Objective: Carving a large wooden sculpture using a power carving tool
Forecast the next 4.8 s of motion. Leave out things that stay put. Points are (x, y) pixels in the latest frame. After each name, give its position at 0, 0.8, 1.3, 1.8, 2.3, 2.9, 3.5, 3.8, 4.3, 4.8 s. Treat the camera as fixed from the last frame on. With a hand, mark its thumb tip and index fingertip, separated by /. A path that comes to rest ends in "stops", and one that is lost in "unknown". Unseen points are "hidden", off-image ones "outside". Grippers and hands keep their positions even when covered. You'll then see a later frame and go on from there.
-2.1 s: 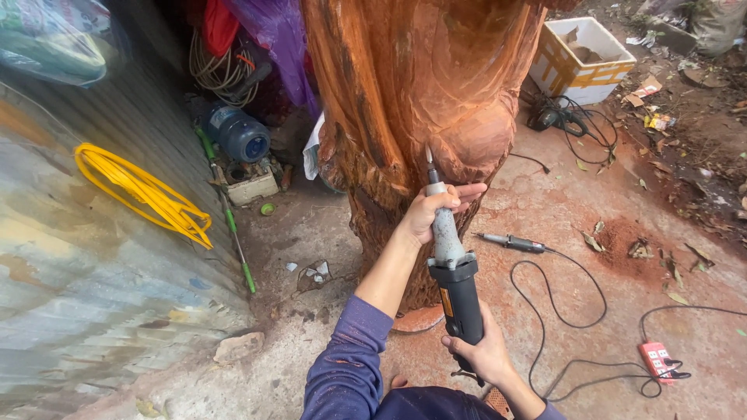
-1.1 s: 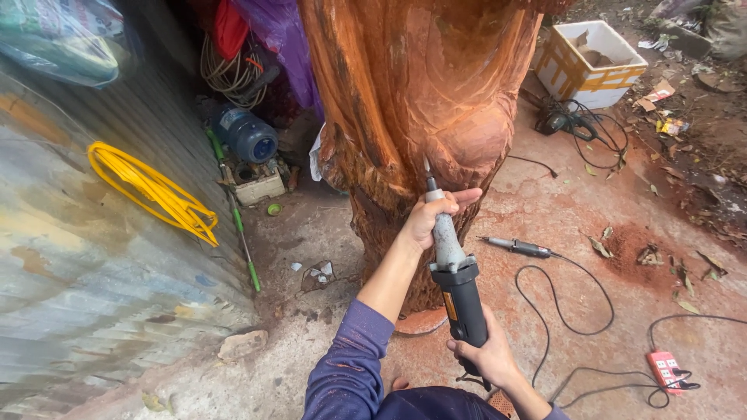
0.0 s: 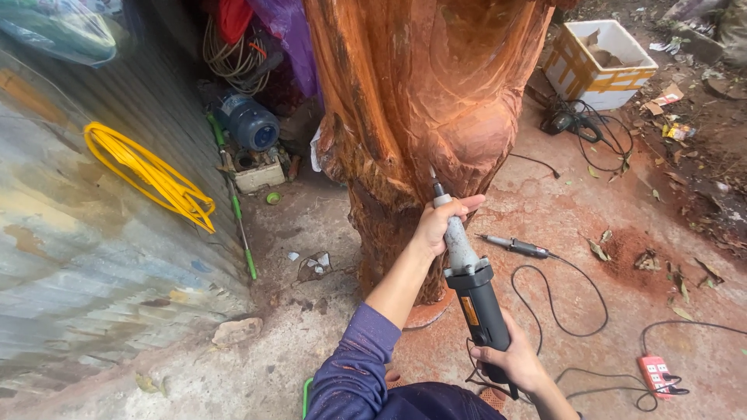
large black and grey die grinder: (468, 276) (498, 300) (502, 277) (504, 277) (503, 280) (505, 282) (513, 280) (523, 279) (540, 273) (555, 266)
left hand: (467, 211)/(479, 200) (507, 231)/(503, 214) (498, 209)/(498, 205) (498, 210)/(496, 214) (499, 212)/(493, 189) (500, 214)/(489, 188) (505, 214)/(496, 193) (512, 213)/(516, 201) (520, 207)/(521, 190) (533, 204)/(532, 192)
right hand: (472, 353)/(483, 310) (496, 370)/(506, 327) (509, 351)/(513, 307) (510, 353)/(514, 307) (511, 356)/(513, 313) (513, 358)/(516, 311) (526, 355)/(527, 310) (540, 352)/(538, 306) (564, 344)/(555, 294) (588, 338)/(573, 288)

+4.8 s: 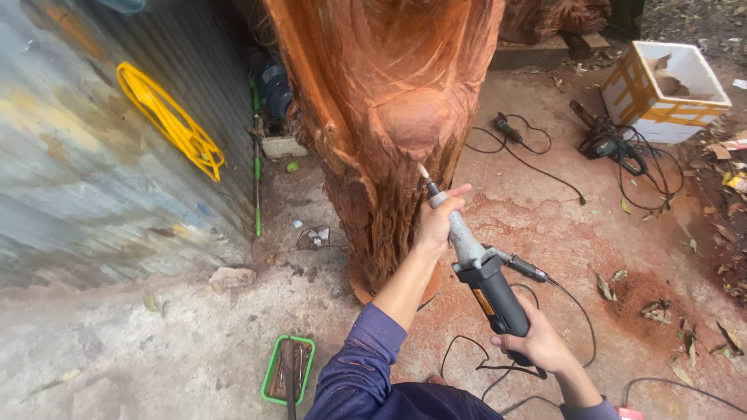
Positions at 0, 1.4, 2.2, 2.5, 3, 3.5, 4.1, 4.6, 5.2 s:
large black and grey die grinder: (477, 266) (487, 237) (488, 234) (490, 235) (495, 235) (492, 231) (485, 231) (479, 235) (477, 244)
left hand: (466, 201)/(471, 190) (458, 182)/(456, 158) (457, 180)/(455, 159) (459, 180)/(451, 154) (470, 178)/(453, 151) (469, 179)/(456, 153) (466, 181)/(453, 155) (457, 185)/(454, 163) (452, 185)/(450, 154)
right hand: (491, 341)/(496, 294) (516, 303)/(515, 258) (521, 299)/(518, 253) (521, 299)/(518, 254) (526, 296)/(515, 251) (522, 288)/(508, 241) (513, 285)/(501, 243) (505, 294)/(498, 250) (501, 312)/(502, 266)

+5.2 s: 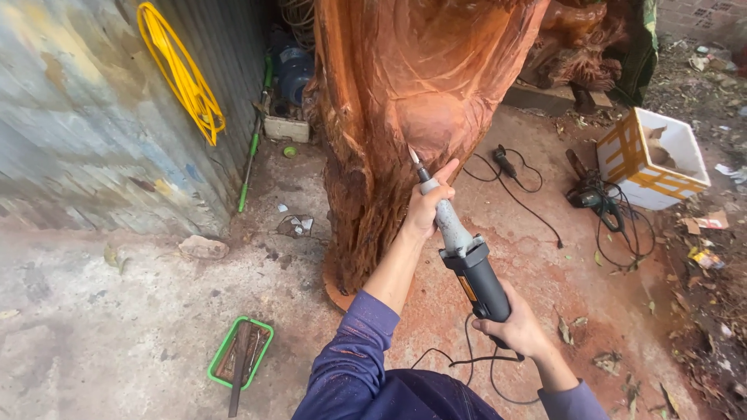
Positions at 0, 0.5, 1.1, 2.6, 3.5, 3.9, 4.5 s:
large black and grey die grinder: (463, 253) (460, 251) (504, 233) (518, 218) (517, 202) stops
left hand: (453, 191)/(456, 162) (451, 188)/(456, 162) (474, 177)/(480, 169) (486, 173)/(484, 180) (481, 165)/(487, 158) stops
right hand: (472, 323)/(482, 280) (468, 322)/(480, 282) (538, 295)/(532, 251) (555, 273)/(540, 229) (561, 244)/(536, 210) (556, 243)/(533, 210) (558, 235)/(534, 202)

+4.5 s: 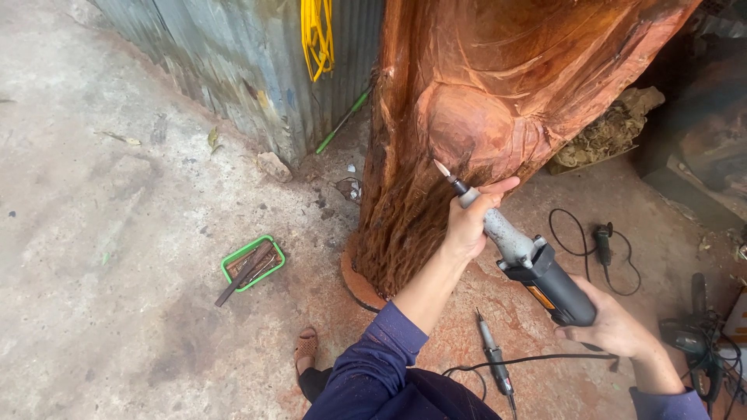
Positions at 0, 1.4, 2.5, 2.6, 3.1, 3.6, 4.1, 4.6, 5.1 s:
large black and grey die grinder: (526, 260) (519, 273) (396, 279) (395, 275) (377, 266) (338, 326) (287, 199) (295, 162) (292, 152)
left hand: (499, 197)/(508, 190) (494, 189)/(510, 179) (431, 183)/(461, 170) (431, 183)/(461, 167) (430, 180)/(456, 170) (408, 261)/(398, 264) (356, 190)/(355, 176) (360, 169)/(404, 150) (352, 157)/(369, 154)
right hand: (557, 332)/(555, 282) (538, 370)/(553, 311) (348, 384)/(429, 335) (346, 381)/(424, 333) (306, 355)/(386, 306) (268, 419)/(287, 372) (191, 220)/(246, 207) (199, 153)/(252, 152) (204, 143)/(257, 147)

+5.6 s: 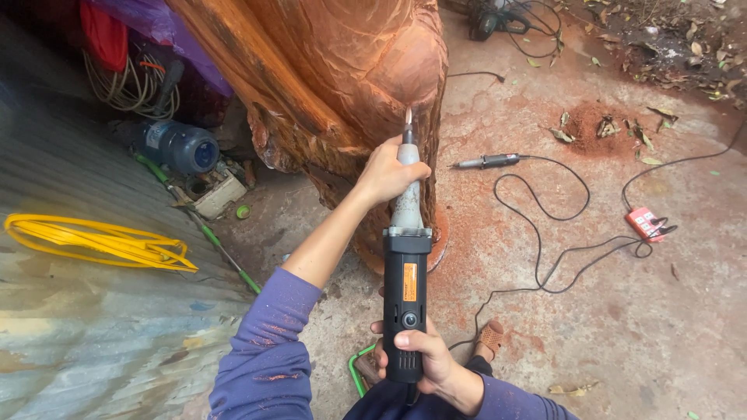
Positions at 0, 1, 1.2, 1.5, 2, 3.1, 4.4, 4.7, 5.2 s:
large black and grey die grinder: (407, 243) (534, 228) (587, 186) (596, 147) (591, 128) (570, 50) (548, 38) (543, 39) (540, 32)
left hand: (427, 171)/(411, 163) (509, 156)/(503, 152) (519, 124)/(524, 117) (495, 94)/(501, 112) (488, 86)/(492, 100) (481, 51)/(485, 49) (477, 44)/(450, 38) stops
right hand: (395, 339)/(384, 308) (573, 299)/(560, 238) (688, 265)/(646, 187) (717, 222)/(669, 140) (729, 199)/(657, 115) (679, 49)/(609, 11) (643, 23)/(576, 2) (632, 25)/(567, 3) (628, 14)/outside

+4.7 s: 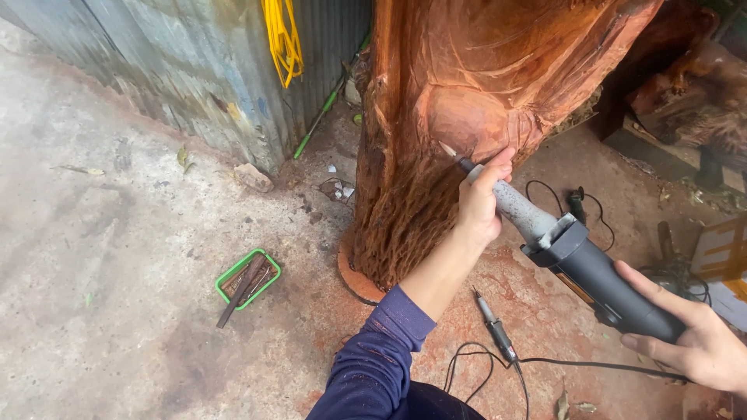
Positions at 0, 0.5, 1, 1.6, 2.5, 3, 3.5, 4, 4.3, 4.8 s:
large black and grey die grinder: (558, 245) (566, 242) (570, 233) (572, 230) (484, 335) (409, 326) (365, 321) (378, 315) (384, 314) (388, 311)
left hand: (510, 169)/(511, 151) (514, 171)/(513, 152) (520, 160)/(518, 153) (518, 168)/(521, 158) (530, 295)/(529, 293) (454, 287)/(452, 285) (408, 286)/(405, 284) (418, 270)/(419, 268) (424, 267)/(424, 266) (426, 263)/(422, 262)
right hand: (627, 343)/(618, 263) (640, 336)/(624, 260) (643, 316)/(628, 246) (649, 309)/(630, 238) (463, 388)/(446, 365) (381, 376)/(374, 355) (334, 372)/(333, 360) (354, 380)/(363, 347) (363, 377)/(368, 353) (371, 369)/(373, 349)

